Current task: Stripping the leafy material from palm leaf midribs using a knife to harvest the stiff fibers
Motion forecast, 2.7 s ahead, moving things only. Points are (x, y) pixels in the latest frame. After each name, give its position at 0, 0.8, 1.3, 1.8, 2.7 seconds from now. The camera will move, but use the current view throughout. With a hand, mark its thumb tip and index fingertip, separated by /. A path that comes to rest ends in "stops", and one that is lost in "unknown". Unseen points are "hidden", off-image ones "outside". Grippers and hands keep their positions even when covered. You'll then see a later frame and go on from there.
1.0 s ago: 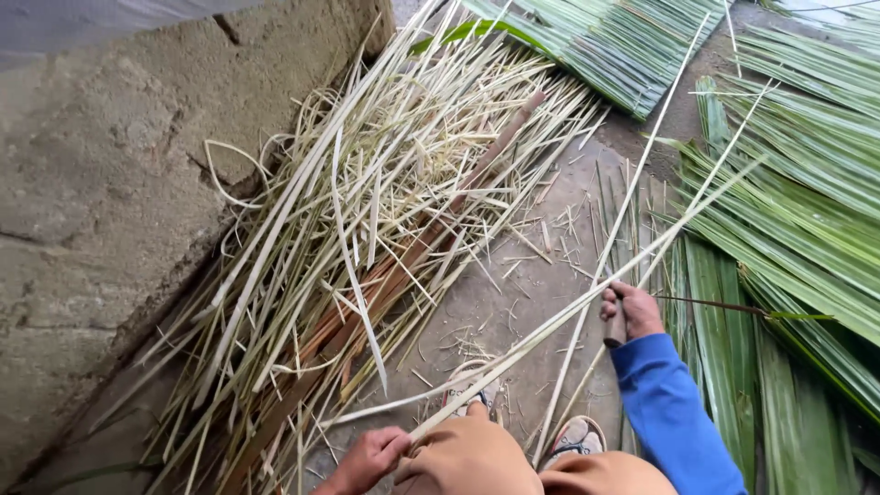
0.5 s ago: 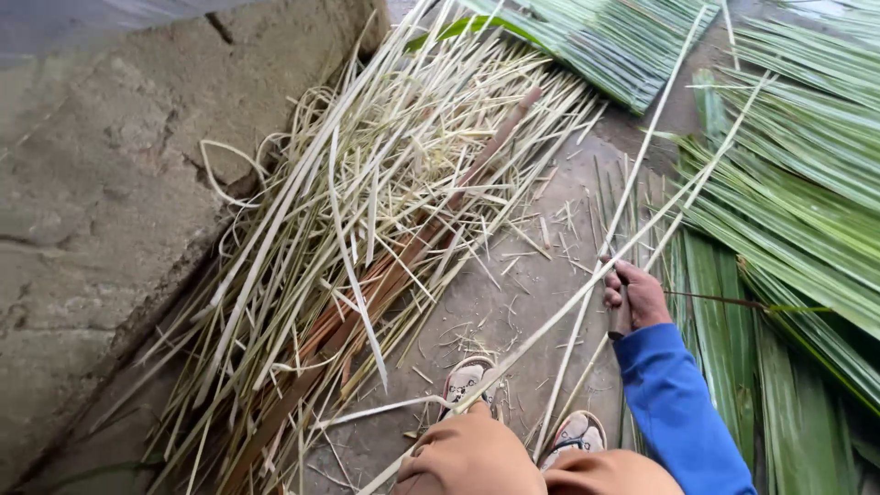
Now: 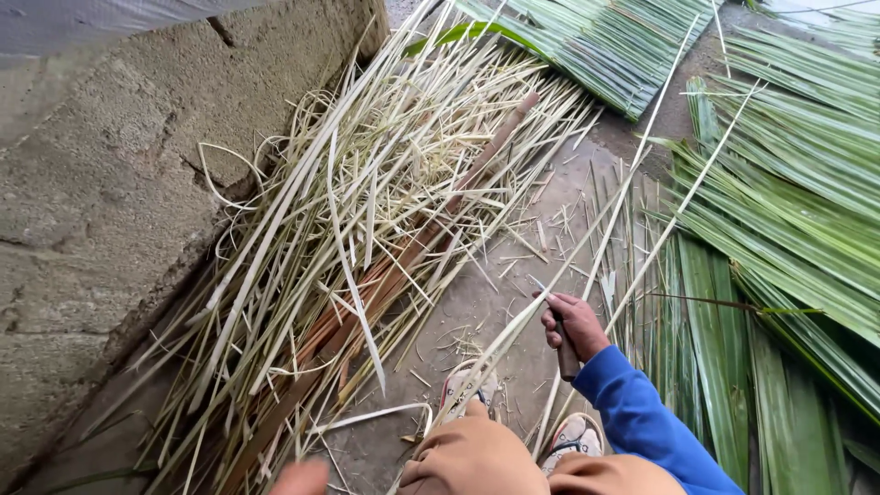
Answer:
knife with wooden handle: (561, 334) (556, 340) (639, 290) (730, 279) (639, 407)
long pale palm midrib strip: (512, 330) (516, 328) (511, 352) (471, 334) (406, 433)
right hand: (547, 296)/(542, 295) (549, 304)/(541, 304) (633, 261)/(617, 260) (731, 235)/(718, 234) (634, 400)/(625, 395)

